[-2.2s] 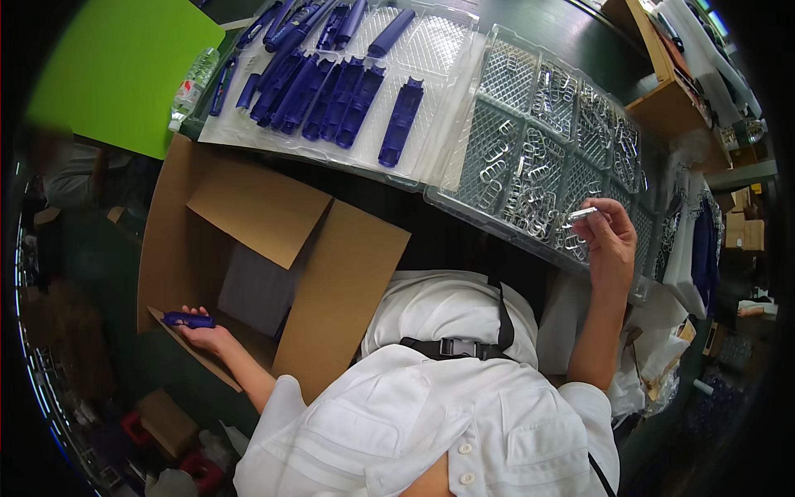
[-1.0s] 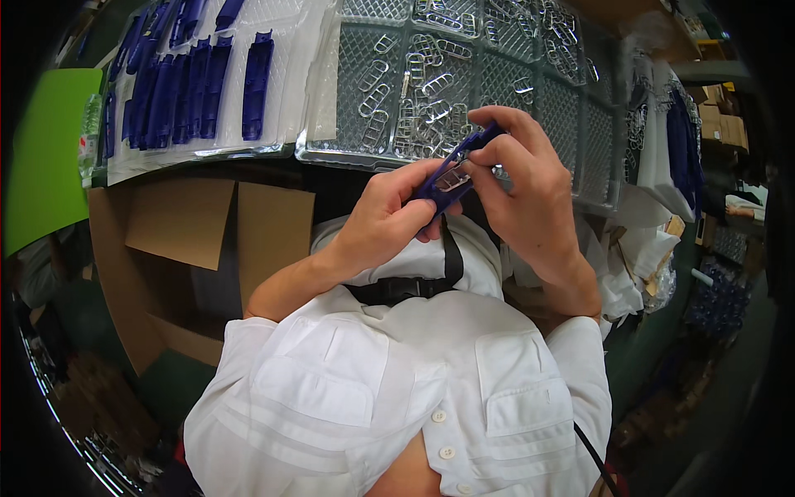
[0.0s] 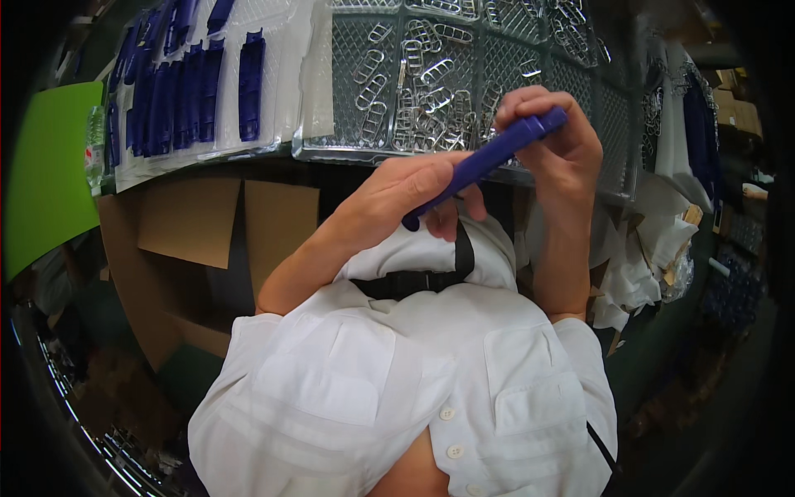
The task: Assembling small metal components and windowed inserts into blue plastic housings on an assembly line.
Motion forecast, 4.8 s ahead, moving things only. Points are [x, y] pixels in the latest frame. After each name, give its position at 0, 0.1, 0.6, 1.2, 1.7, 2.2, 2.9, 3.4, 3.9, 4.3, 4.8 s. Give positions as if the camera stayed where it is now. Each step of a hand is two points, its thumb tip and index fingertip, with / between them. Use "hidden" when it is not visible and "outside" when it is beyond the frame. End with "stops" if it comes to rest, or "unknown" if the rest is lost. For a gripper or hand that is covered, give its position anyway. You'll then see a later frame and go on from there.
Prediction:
blue plastic housing: [484, 162] [519, 156] [486, 45] outside outside stops
chrome oval window insert: [505, 146] [513, 144] [475, 70] outside hidden hidden hidden hidden hidden hidden hidden
blue plastic housing: hidden hidden hidden hidden hidden hidden [276, 294] [282, 292] [271, 294] [174, 300] [507, 170]
chrome oval window insert: hidden hidden hidden hidden hidden hidden hidden hidden hidden [541, 109] [597, 206]
left hand: [448, 165]/[482, 162] [460, 183]/[487, 173] [461, 138]/[437, 81] [414, 6]/outside outside [211, 283]/[205, 281] [279, 307]/[268, 295] [282, 302]/[277, 296] [271, 301]/[266, 298] [170, 309]/[168, 291] [510, 184]/[514, 149]
right hand: [504, 134]/[513, 105] [528, 138]/[541, 91] [544, 146]/[545, 115] [559, 158]/[555, 140] [595, 166]/[595, 147] outside [574, 12]/[564, 9] [579, 45]/[571, 35] [572, 53]/[568, 42] [556, 111]/[550, 90] [614, 206]/[626, 193]

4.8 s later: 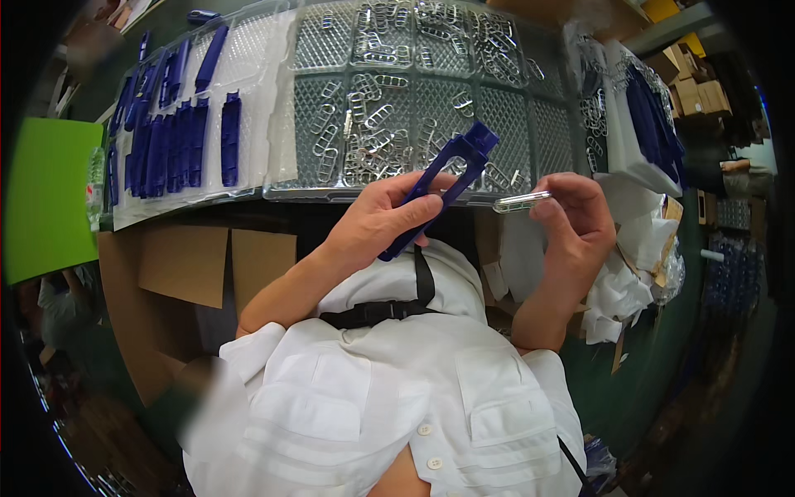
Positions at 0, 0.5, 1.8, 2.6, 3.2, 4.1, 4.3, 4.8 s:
blue plastic housing: [437, 189] [460, 200] [450, 190] [457, 192] [452, 183] outside outside hidden
chrome oval window insert: [522, 201] [463, 200] [442, 194] [464, 179] [459, 170] outside hidden hidden
left hand: [437, 198]/[446, 171] [451, 233]/[461, 191] [435, 193]/[440, 211] [444, 235]/[436, 171] [421, 232]/[428, 179] outside/[328, 6] outside [123, 287]/[114, 276]
right hand: [538, 198]/[547, 183] [488, 191]/[493, 179] [451, 180]/[456, 165] [501, 172]/[477, 121] [494, 150]/[459, 111] [507, 174]/[492, 134] [510, 171]/[497, 139] [473, 58]/[471, 44]

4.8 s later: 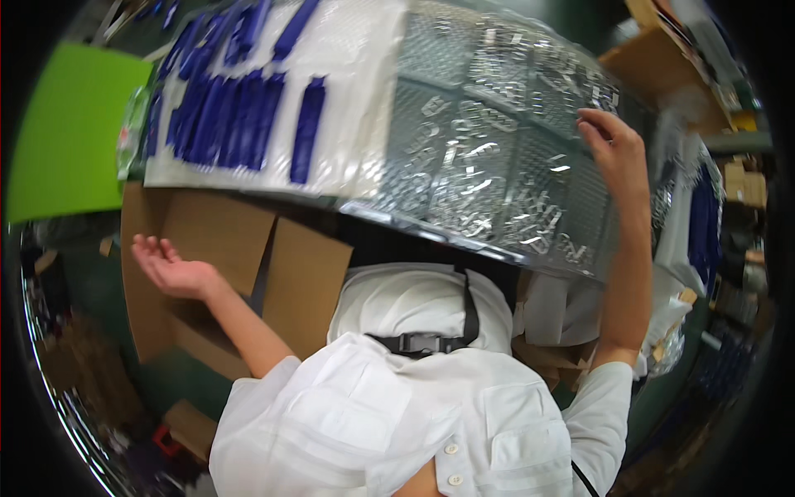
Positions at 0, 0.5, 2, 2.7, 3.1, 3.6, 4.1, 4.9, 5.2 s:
blue plastic housing: hidden hidden [208, 312] [396, 253] [451, 254] [491, 243] [508, 241] [510, 239] [498, 240]
chrome oval window insert: hidden hidden [607, 185] [446, 304] [483, 268] [529, 250] [514, 237] [508, 238] [498, 240]
left hand: [151, 252]/[142, 235] [197, 358]/[189, 367] [170, 301]/[181, 285] [324, 229]/[361, 204] [421, 255]/[443, 237] [477, 264]/[489, 254] [484, 267]/[500, 251] [488, 266]/[500, 250] [493, 253]/[494, 257]
right hand: [588, 126]/[589, 109] [586, 84]/[587, 70] [615, 177]/[608, 165] [463, 297]/[461, 292] [496, 264]/[494, 256] [547, 243]/[554, 231] [535, 234]/[543, 229] [534, 222]/[559, 203] [503, 237]/[525, 212]

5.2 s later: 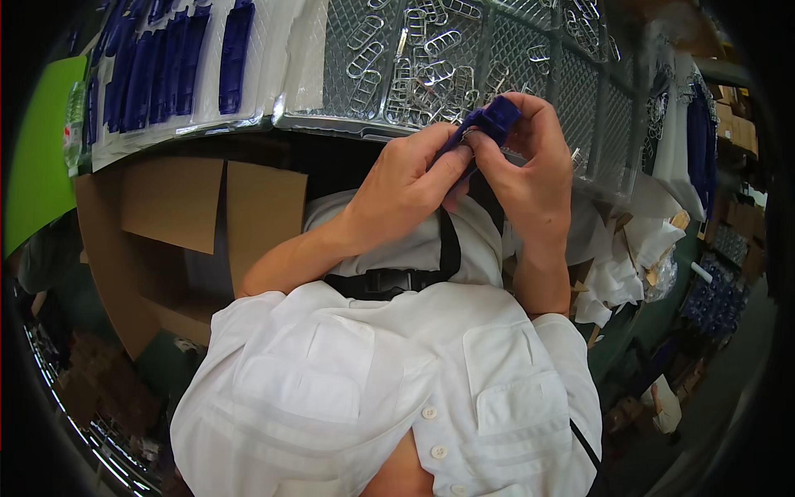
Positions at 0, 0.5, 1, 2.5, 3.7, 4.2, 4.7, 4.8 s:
blue plastic housing: [470, 139] [462, 143] [475, 169] [520, 184] [546, 164] [493, 136] [486, 114] [491, 109]
chrome oval window insert: [470, 139] [469, 147] [468, 157] [518, 199] [536, 168] [492, 132] [483, 110] hidden
left hand: [465, 155]/[467, 162] [454, 156]/[458, 161] [462, 199]/[474, 155] [493, 211]/[499, 182] [517, 180]/[534, 141] [465, 138]/[493, 124] [464, 124]/[485, 116] [471, 120]/[489, 114]
right hand: [475, 134]/[498, 103] [466, 139]/[491, 113] [507, 176]/[507, 103] [522, 208]/[529, 121] [534, 172]/[568, 110] [480, 134]/[514, 79] [479, 115]/[498, 55] [487, 111]/[509, 48]

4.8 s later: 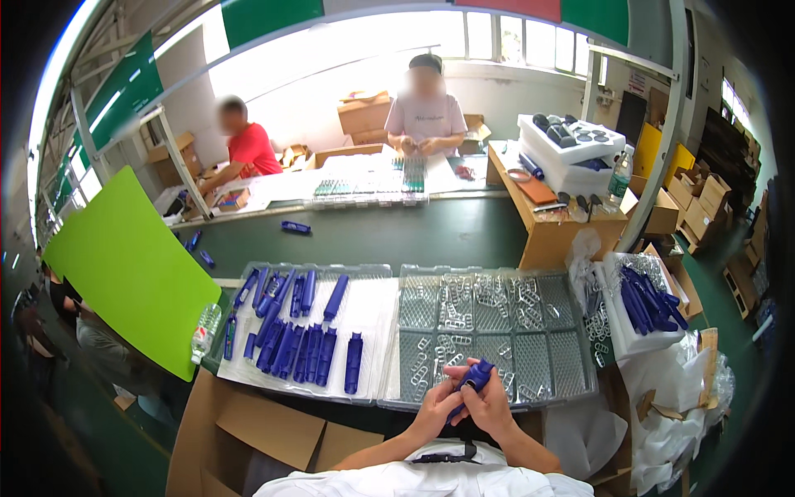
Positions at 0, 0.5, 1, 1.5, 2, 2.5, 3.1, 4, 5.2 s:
blue plastic housing: [470, 385] [484, 377] [473, 372] [478, 373] [491, 384] [429, 387] [403, 390] [438, 394] [453, 397]
chrome oval window insert: hidden hidden hidden hidden [513, 381] [658, 258] hidden hidden hidden
chrome oval window insert: hidden hidden hidden hidden hidden hidden hidden [483, 355] [452, 399]
left hand: [463, 392]/[472, 388] [473, 384]/[477, 382] [467, 381]/[467, 364] [469, 380]/[467, 373] [482, 378]/[486, 374] [422, 381]/[440, 378] [390, 383]/[413, 376] [422, 386]/[445, 382] [446, 416]/[459, 398]
right hand: [467, 386]/[471, 360] [479, 378]/[482, 359] [471, 372]/[471, 352] [480, 381]/[479, 350] [521, 373]/[515, 360] [653, 261]/[658, 253] [513, 311]/[511, 310] [489, 347]/[480, 344] [462, 389]/[465, 385]

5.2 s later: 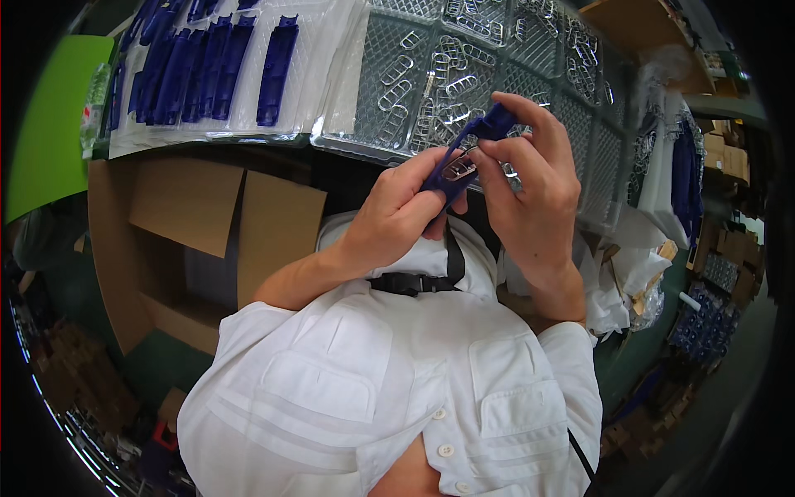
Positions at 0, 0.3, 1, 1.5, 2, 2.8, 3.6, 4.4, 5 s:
blue plastic housing: [461, 162] [462, 163] [460, 149] [508, 174] [505, 170] stops
chrome oval window insert: [461, 166] [459, 164] [457, 155] [520, 170] [518, 164] [504, 172] [501, 166] [501, 169] [507, 180]
left hand: [438, 194]/[465, 163] [441, 192]/[464, 174] [455, 161]/[457, 179] [486, 211]/[485, 144] [486, 214]/[481, 151] [481, 188]/[485, 179] [479, 181]/[490, 182] [476, 200]/[484, 175] [484, 195]/[487, 164]
right hand: [484, 152]/[496, 148] [484, 145]/[518, 116] [470, 144]/[481, 124] [560, 174]/[533, 98] [558, 147]/[522, 94] [542, 157]/[515, 100] [555, 145]/[502, 104] [553, 144]/[499, 106] [501, 176]/[510, 116]

